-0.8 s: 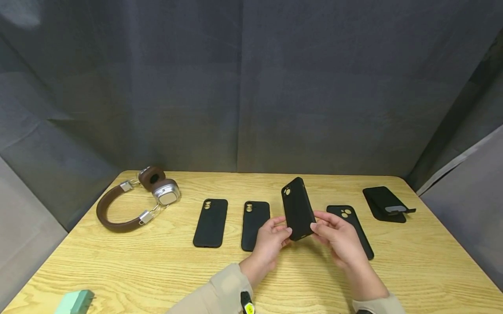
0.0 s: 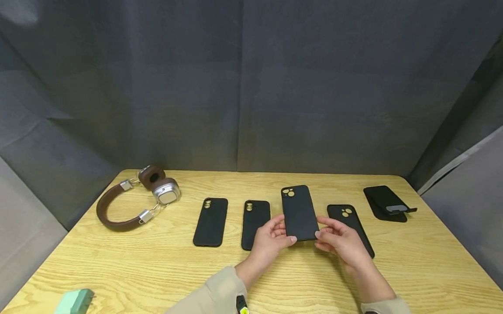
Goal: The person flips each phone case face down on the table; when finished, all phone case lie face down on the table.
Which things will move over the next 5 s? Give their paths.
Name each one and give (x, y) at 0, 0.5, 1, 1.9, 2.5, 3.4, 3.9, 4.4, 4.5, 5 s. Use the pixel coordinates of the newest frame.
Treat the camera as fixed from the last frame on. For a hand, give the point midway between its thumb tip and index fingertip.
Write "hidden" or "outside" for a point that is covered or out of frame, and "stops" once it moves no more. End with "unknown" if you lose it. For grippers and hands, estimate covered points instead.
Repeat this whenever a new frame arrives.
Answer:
black phone case: (299, 213) (298, 221) stops
left hand: (296, 225) (296, 232) (298, 235) (296, 235) (296, 234) (334, 234) (341, 235) (349, 239) stops
right hand: (321, 224) (317, 232) (318, 238) (316, 238) (316, 237) (366, 221) (373, 229) (373, 233) stops

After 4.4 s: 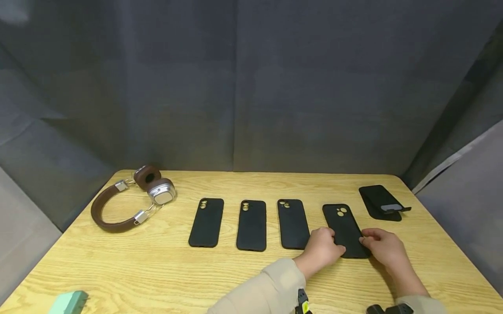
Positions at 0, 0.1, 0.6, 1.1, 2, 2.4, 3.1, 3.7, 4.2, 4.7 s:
black phone case: (346, 230) (346, 230) (346, 231) (347, 231) (342, 220) (336, 219) (331, 220) (330, 221) (332, 221) (334, 221)
left hand: (345, 238) (343, 238) (342, 238) (342, 236) (342, 221) (341, 221) (338, 220) (337, 218) (339, 218) (343, 218)
right hand: (367, 232) (367, 232) (367, 233) (367, 234) (358, 229) (349, 230) (344, 232) (344, 233) (345, 233) (346, 229)

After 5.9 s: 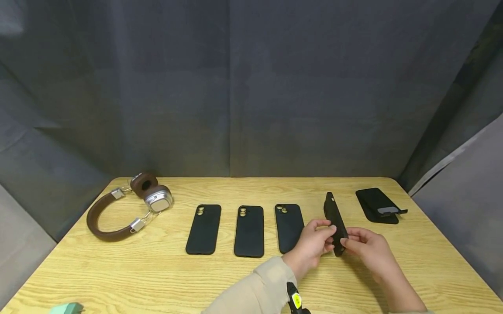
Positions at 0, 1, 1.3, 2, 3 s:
black phone case: (336, 223) (338, 209) (338, 210) (338, 223) (334, 228)
left hand: (338, 222) (336, 224) (334, 225) (337, 232) (334, 236)
right hand: (346, 233) (355, 222) (358, 223) (360, 237) (353, 241)

